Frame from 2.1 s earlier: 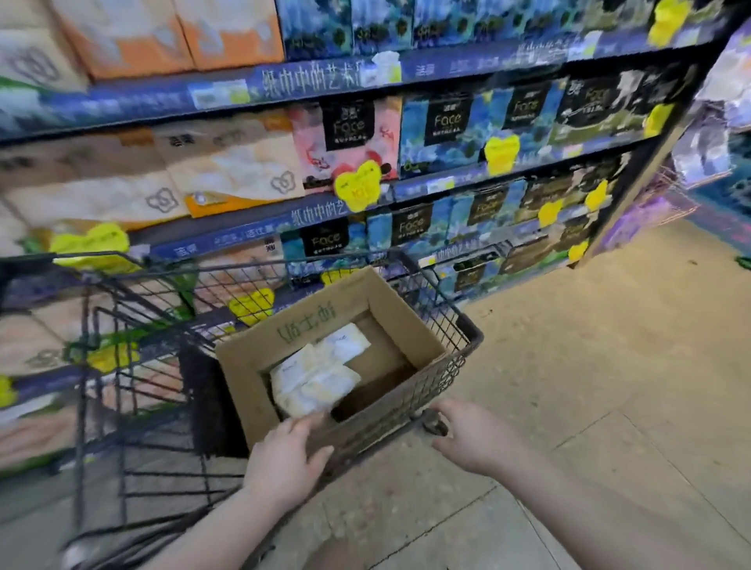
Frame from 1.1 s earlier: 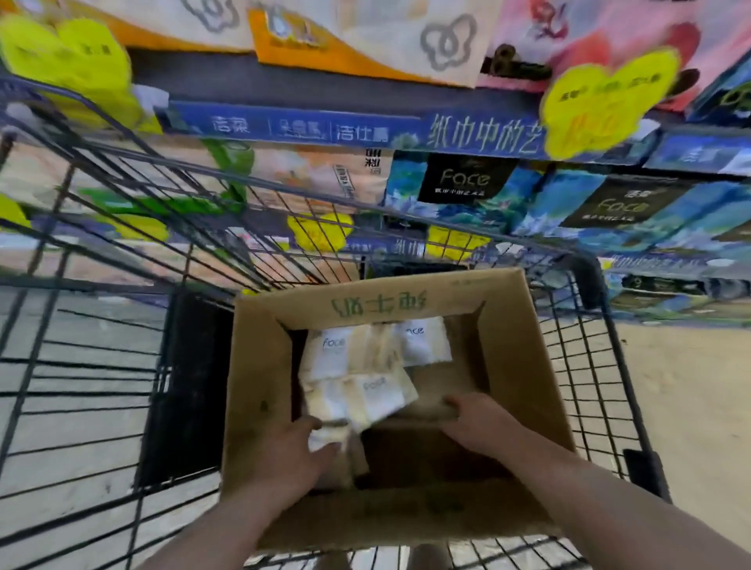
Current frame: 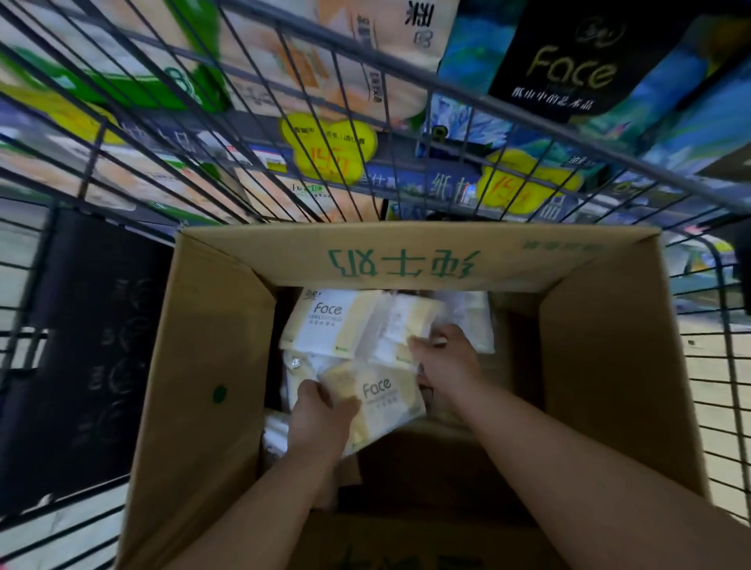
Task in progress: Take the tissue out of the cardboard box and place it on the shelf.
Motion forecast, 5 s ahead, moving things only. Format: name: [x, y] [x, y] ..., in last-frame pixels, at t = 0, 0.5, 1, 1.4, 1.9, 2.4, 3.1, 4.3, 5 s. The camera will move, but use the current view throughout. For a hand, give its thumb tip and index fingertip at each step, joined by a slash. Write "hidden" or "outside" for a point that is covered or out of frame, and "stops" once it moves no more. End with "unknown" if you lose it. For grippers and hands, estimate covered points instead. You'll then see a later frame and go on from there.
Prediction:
white and yellow Face tissue pack: [406, 330] [452, 338] [441, 71] hidden hidden hidden hidden hidden hidden
white and yellow Face tissue pack: [373, 402] [362, 447] [252, 471] hidden hidden hidden hidden hidden hidden
left hand: [354, 393]/[332, 395] [321, 440]/[284, 405] [94, 508]/[34, 494] unknown
right hand: [408, 337]/[422, 332] [496, 359]/[504, 336] [582, 158]/[589, 110] unknown

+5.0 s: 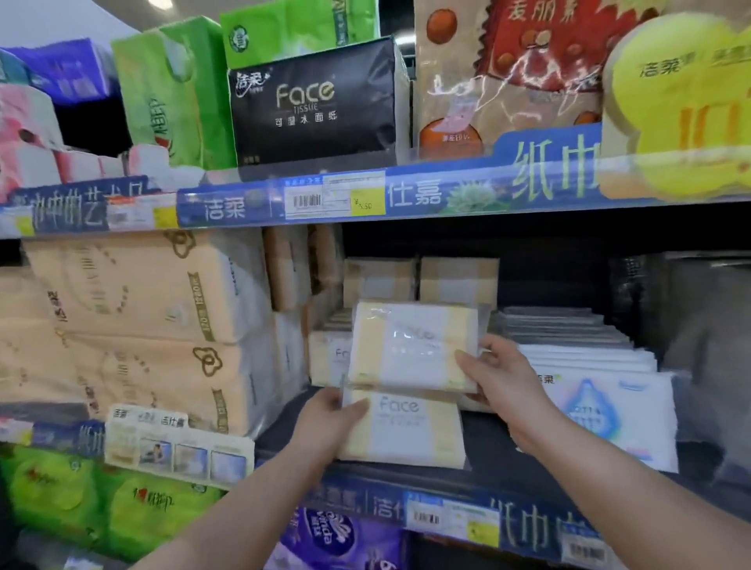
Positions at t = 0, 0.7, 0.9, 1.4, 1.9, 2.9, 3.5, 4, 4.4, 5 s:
white and yellow Face tissue pack: [415, 347] [339, 351] [342, 349] [343, 354] [345, 361] [343, 344] hidden hidden hidden hidden
white and yellow Face tissue pack: [402, 428] [389, 428] [389, 428] [389, 428] [389, 428] [370, 391] [342, 374] [339, 371] [350, 375] [350, 375]
left hand: [364, 398]/[359, 399] [335, 379]/[332, 358] [333, 375]/[329, 358] [338, 378]/[337, 356] [333, 378]/[325, 349] [332, 380]/[328, 335] [341, 364]/[338, 324] [340, 372]/[339, 324] [405, 404]/[414, 374] outside
right hand: [457, 352]/[459, 345] [375, 363]/[384, 349] [377, 358]/[390, 346] [378, 356]/[394, 346] [383, 356]/[380, 331] [405, 372]/[421, 351] [359, 362]/[375, 333] [369, 362]/[381, 327] [415, 386]/[428, 376] outside

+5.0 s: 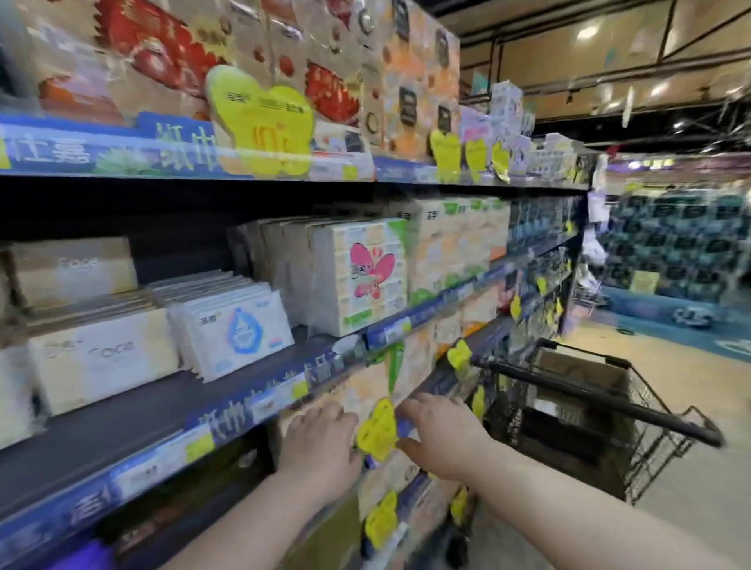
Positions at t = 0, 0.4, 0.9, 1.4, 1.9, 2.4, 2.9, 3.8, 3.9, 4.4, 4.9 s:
white and yellow Face tissue pack: hidden hidden hidden hidden [551, 435] [551, 435] [551, 435] [551, 435] [551, 435] [549, 425] [556, 412]
left hand: [367, 443]/[359, 413] [614, 495]/[583, 464] outside outside outside [696, 382]/[674, 377] [602, 383]/[583, 382] [570, 426]/[552, 428] [566, 431]/[548, 433] [567, 439]/[548, 442] [566, 446]/[547, 459]
right hand: [393, 436]/[396, 406] [651, 497]/[639, 466] outside outside outside [740, 384]/[722, 380] [643, 355]/[632, 355] [570, 420]/[564, 424] [562, 426]/[557, 429] [555, 423]/[558, 419] [563, 407]/[558, 408]

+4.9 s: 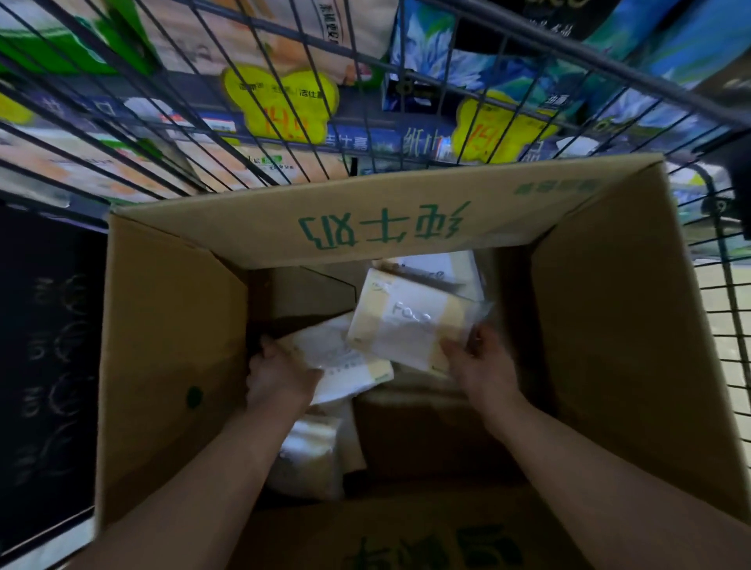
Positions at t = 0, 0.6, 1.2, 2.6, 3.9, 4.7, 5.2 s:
white and yellow Face tissue pack: [413, 321] [417, 327] [433, 270] hidden hidden hidden hidden
white and yellow Face tissue pack: [336, 357] [328, 386] hidden hidden hidden hidden hidden
left hand: [320, 366]/[257, 332] [320, 369]/[297, 353] [125, 466]/[60, 393] unknown
right hand: [443, 336]/[456, 322] [460, 345]/[466, 325] [585, 312]/[579, 270] unknown

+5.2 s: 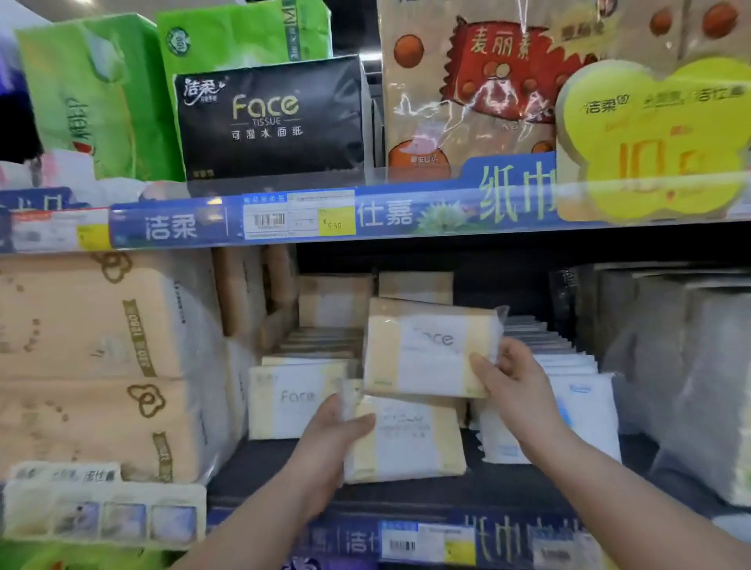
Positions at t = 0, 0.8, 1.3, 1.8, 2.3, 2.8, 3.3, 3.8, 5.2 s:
white and yellow Face tissue pack: [432, 349] [457, 333] [458, 332] [410, 379] [415, 410] [416, 410] [416, 410] [417, 414] hidden
white and yellow Face tissue pack: [402, 434] [416, 403] [417, 400] [412, 429] [412, 429] hidden hidden hidden hidden
left hand: [379, 413]/[369, 396] [410, 421]/[393, 366] [409, 403]/[385, 335] [372, 386]/[364, 344] [381, 394]/[348, 334] [385, 416]/[381, 345] [383, 418]/[378, 345] [410, 461]/[385, 397] unknown
right hand: [472, 352]/[477, 343] [493, 338]/[501, 341] [494, 339]/[501, 334] [451, 382]/[457, 375] [449, 386]/[481, 362] [443, 419]/[431, 351] [444, 422]/[433, 348] [433, 439]/[421, 390] unknown

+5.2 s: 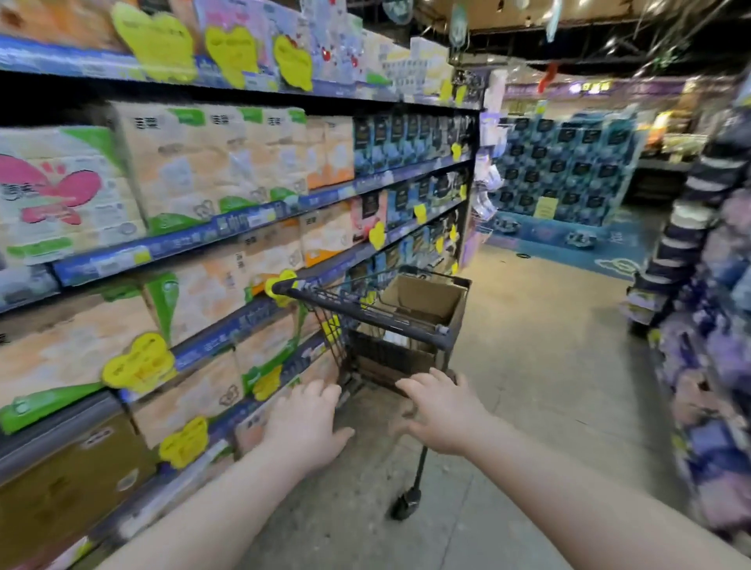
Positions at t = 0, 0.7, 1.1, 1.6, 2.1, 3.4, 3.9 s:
left hand: [358, 426]/[340, 388] [558, 384]/[539, 361] [536, 331]/[524, 317] [496, 302]/[481, 295] [465, 298]/[447, 299] [425, 358]/[415, 358] [423, 365]/[414, 367]
right hand: [397, 416]/[395, 374] [581, 382]/[576, 358] [555, 327]/[554, 314] [523, 295]/[513, 286] [489, 282]/[477, 279] [412, 321]/[408, 322] [405, 326]/[404, 320]

